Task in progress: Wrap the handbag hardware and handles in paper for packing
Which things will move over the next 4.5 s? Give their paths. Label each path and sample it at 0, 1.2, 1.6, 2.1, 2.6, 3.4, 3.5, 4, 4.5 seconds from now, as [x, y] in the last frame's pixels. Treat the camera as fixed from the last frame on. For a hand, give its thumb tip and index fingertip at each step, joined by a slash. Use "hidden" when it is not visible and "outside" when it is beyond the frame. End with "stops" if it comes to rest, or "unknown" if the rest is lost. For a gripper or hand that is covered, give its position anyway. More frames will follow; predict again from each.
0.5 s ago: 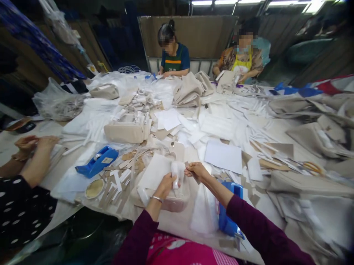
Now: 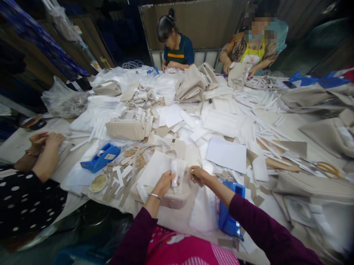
small cardboard strip: [190, 172] [180, 173] [179, 172] [179, 172] [170, 169] stops
right hand: [188, 171]/[189, 173] [182, 173]/[183, 173] [179, 173]/[179, 173] [183, 171]/[182, 170] [174, 169]/[173, 172] [172, 171]/[170, 171] [172, 171]/[170, 171] [173, 171]/[170, 175] [178, 170]/[169, 170]

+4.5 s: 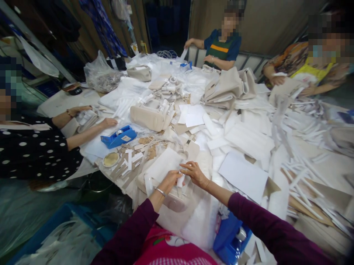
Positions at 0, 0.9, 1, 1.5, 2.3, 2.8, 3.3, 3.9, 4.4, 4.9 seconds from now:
beige handbag with white paper: [171, 181] [173, 179] [174, 179] [173, 180] [168, 177] stops
small cardboard strip: [181, 170] outside outside outside hidden hidden hidden hidden hidden hidden
piece of clear tape: hidden hidden hidden hidden [183, 174] [182, 172] [190, 173] [182, 167] stops
left hand: [184, 175]/[184, 176] [186, 175]/[185, 174] [186, 175]/[185, 174] [186, 176]/[184, 175] [183, 176]/[179, 170] [184, 174]/[180, 171] [182, 175]/[181, 172] [184, 173]/[179, 166] [183, 173]/[180, 169] [183, 174]/[180, 170]
right hand: [188, 173]/[180, 171] [262, 262]/[259, 260] outside/[254, 264] outside [187, 176]/[186, 177] [184, 173]/[185, 174] [192, 180]/[192, 178] [187, 172]/[185, 165] [186, 175]/[184, 167] [185, 173]/[189, 165]

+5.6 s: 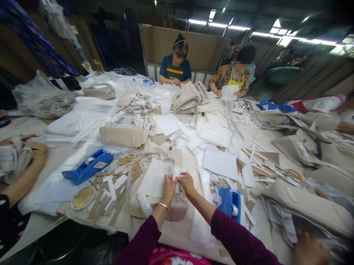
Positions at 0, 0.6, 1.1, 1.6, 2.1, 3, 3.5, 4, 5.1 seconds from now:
beige handbag with white paper: [161, 190] [160, 189] [164, 190] [183, 190] [175, 191] stops
long bag strap in translucent sleeve: [132, 169] [132, 169] [132, 165] [133, 167] [132, 165] [134, 129] [126, 108] [142, 119] [142, 119]
left hand: [176, 179]/[172, 178] [173, 174]/[176, 179] [147, 175]/[148, 170] [140, 179]/[138, 177] [127, 183]/[125, 181] [120, 117]/[120, 113] [119, 97]/[122, 102] [130, 100]/[131, 98] unknown

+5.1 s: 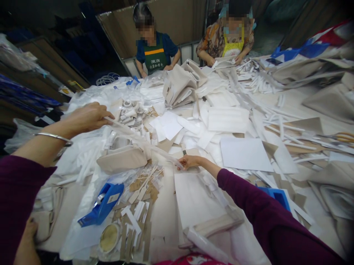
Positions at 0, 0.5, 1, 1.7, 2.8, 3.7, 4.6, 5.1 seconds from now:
long bag strap in translucent sleeve: [136, 138] [137, 129] [130, 178] [136, 199] [172, 250] [187, 255] [190, 241] [212, 224]
right hand: [185, 171]/[180, 169] [183, 165]/[181, 163] [180, 163]/[183, 165] [178, 174]/[181, 174] [173, 200]/[173, 196] [175, 203]/[175, 202] outside unknown

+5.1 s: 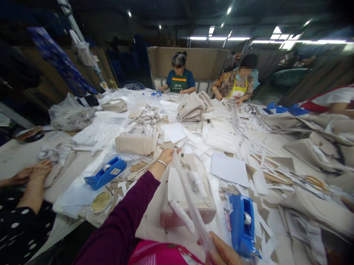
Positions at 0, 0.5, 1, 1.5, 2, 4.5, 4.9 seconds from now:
long bag strap in translucent sleeve: [191, 202] [217, 182] [188, 169] [176, 170] [176, 173] [180, 166] [183, 169]
left hand: [176, 149]/[175, 147] [173, 154]/[175, 153] [193, 183]/[196, 185] [178, 168]/[178, 168] [175, 172]/[176, 169] [183, 170]/[180, 165] [184, 166]/[185, 164]

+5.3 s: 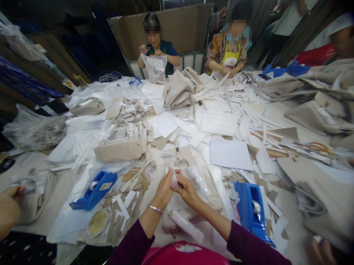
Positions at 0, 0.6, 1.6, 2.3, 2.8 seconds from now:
long bag strap in translucent sleeve: [175, 177] [177, 178] [176, 178] [177, 185] [176, 191]
left hand: [174, 170]/[181, 172] [176, 169]/[179, 173] [176, 168]/[179, 173] [177, 219]/[183, 213] [167, 186]/[169, 186]

